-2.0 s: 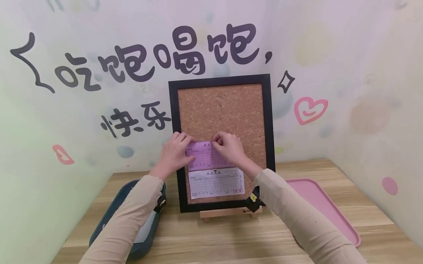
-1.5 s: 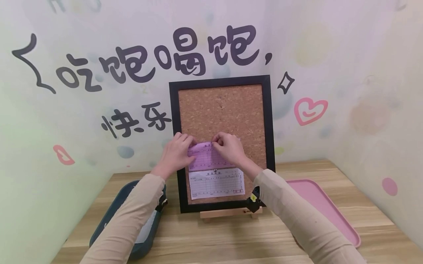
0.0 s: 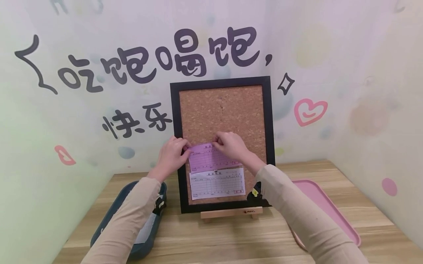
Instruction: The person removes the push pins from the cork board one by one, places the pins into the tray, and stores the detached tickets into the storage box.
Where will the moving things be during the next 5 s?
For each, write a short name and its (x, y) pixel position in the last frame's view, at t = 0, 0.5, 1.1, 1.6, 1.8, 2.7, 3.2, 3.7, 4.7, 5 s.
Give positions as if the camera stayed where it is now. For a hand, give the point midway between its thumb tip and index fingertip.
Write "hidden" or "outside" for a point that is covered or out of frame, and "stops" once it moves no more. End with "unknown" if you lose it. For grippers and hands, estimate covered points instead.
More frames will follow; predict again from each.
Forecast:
pink paper ticket: (213, 157) (213, 157) (212, 156) (211, 153) (207, 150) (146, 171) (125, 196) (129, 206) (143, 217) (143, 217)
small metal push pin: (214, 143) (214, 143) (214, 143) hidden hidden (277, 175) (303, 195) (305, 208) (304, 217) (304, 217)
left hand: (190, 149) (190, 149) (189, 148) (185, 148) (180, 147) (117, 182) (102, 208) (109, 217) (124, 228) (126, 229)
right hand: (213, 143) (213, 144) (213, 144) (222, 149) (229, 151) (277, 177) (303, 196) (305, 208) (303, 220) (303, 220)

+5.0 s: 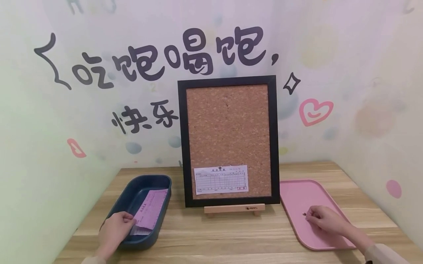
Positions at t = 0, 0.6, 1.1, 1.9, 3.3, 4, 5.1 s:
left hand: (133, 221) (135, 223) (134, 220) (174, 172) (194, 168) stops
right hand: (305, 218) (305, 219) (308, 215) (287, 184) (230, 169) (224, 168) (223, 168)

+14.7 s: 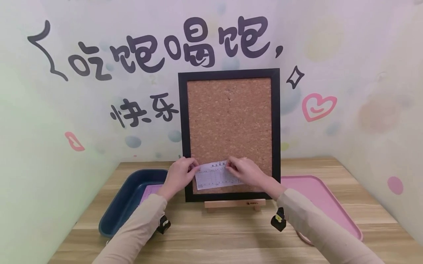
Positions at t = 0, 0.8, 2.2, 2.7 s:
white paper ticket: (221, 174) (181, 162) (144, 187) (148, 197)
small metal push pin: hidden (268, 172) (308, 208) (308, 213)
left hand: (198, 168) (154, 170) (124, 202) (129, 207)
right hand: (227, 169) (267, 173) (307, 209) (308, 215)

